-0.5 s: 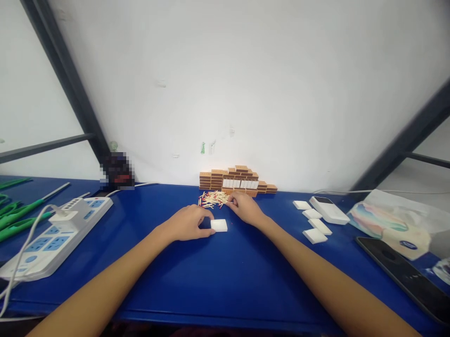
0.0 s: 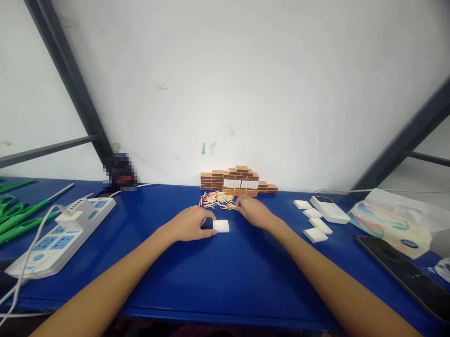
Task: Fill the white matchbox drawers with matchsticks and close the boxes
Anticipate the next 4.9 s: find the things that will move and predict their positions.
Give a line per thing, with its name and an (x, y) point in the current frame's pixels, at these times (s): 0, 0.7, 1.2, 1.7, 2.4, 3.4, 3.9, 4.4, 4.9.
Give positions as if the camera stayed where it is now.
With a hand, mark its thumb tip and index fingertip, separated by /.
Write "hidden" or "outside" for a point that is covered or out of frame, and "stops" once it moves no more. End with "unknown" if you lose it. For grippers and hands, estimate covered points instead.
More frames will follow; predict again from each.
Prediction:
small bunch of red-tipped matchsticks: hidden (233, 210) (234, 211) (231, 214) (223, 230) (223, 228) hidden hidden hidden
right hand: (236, 207)/(237, 208) (238, 211)/(242, 213) (239, 212)/(242, 214) (234, 214)/(237, 218) (229, 226)/(230, 230) (225, 226)/(230, 231) (239, 213)/(239, 214) (229, 214)/(231, 216) (226, 213)/(228, 214)

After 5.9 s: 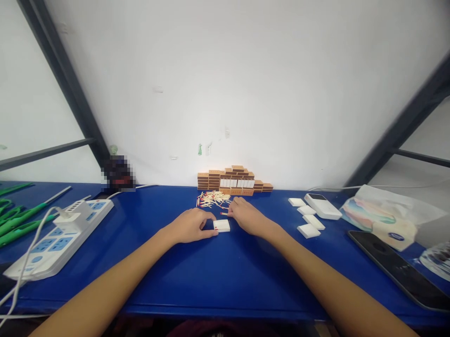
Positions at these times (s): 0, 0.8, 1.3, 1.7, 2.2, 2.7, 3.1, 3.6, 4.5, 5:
small bunch of red-tipped matchsticks: (225, 214) (220, 226) (219, 226) hidden hidden hidden hidden hidden hidden hidden
small bunch of red-tipped matchsticks: hidden hidden hidden hidden (234, 209) (234, 212) (238, 202) (227, 217) (219, 219) (218, 221)
right hand: (229, 212)/(230, 216) (223, 226)/(224, 226) (219, 227)/(221, 228) (225, 216)/(226, 218) (240, 210)/(240, 208) (236, 211)/(240, 213) (243, 202)/(244, 203) (235, 214)/(236, 219) (225, 216)/(226, 220) (222, 220)/(221, 221)

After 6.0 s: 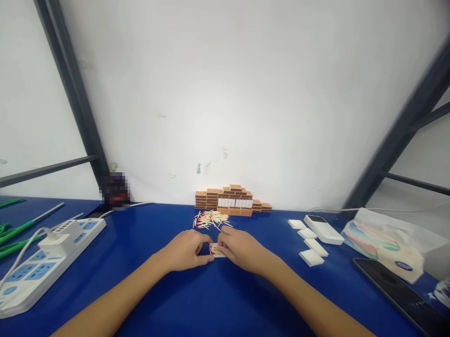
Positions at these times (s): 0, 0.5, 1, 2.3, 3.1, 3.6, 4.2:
left hand: (213, 258)/(210, 251) (213, 259)/(212, 250) (213, 259)/(211, 252) (213, 257)/(209, 252) (213, 255)/(212, 248) (213, 255)/(214, 247) (226, 289)/(235, 263)
right hand: (219, 247)/(222, 249) (221, 249)/(225, 253) (219, 246)/(221, 248) (216, 248)/(218, 250) (229, 234)/(231, 237) (238, 230)/(238, 234) (240, 232)/(241, 235)

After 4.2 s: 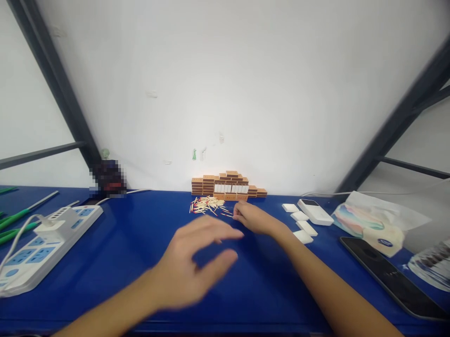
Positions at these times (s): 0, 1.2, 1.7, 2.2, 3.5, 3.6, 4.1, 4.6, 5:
right hand: (235, 215)/(236, 218) (222, 223)/(225, 227) (219, 225)/(220, 228) (230, 214)/(232, 215) (224, 218)/(227, 221) (222, 225)/(225, 228) (229, 209)/(231, 211) (227, 210)/(231, 217) (230, 211)/(229, 213)

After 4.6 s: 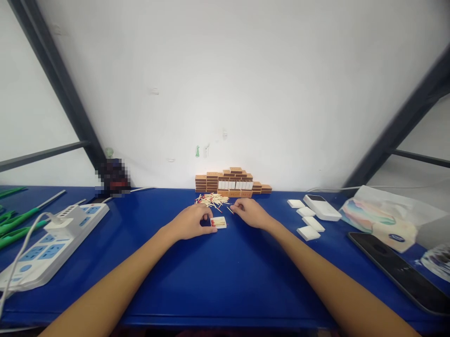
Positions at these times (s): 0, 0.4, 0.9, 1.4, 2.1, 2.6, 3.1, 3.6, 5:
red-tipped matchstick: (231, 209) (228, 212) (228, 211) (220, 223) hidden hidden hidden hidden hidden
right hand: (231, 207)/(235, 214) (234, 209)/(233, 211) (233, 209)/(234, 211) (225, 218)/(227, 221) (225, 206)/(218, 209) (224, 211)/(226, 213) (219, 219)/(220, 222) (228, 204)/(228, 207) (224, 211)/(225, 213)

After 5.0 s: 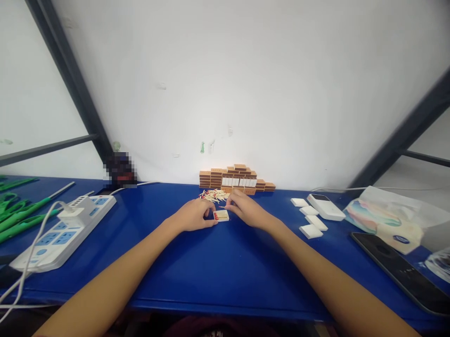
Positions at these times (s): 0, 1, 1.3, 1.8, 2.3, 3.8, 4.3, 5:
right hand: (227, 206)/(228, 208) (231, 199)/(232, 200) (233, 198)/(235, 201) (228, 203)/(228, 206) (228, 198)/(229, 197) (226, 211)/(228, 213) (225, 211)/(227, 213) (235, 197)/(236, 202)

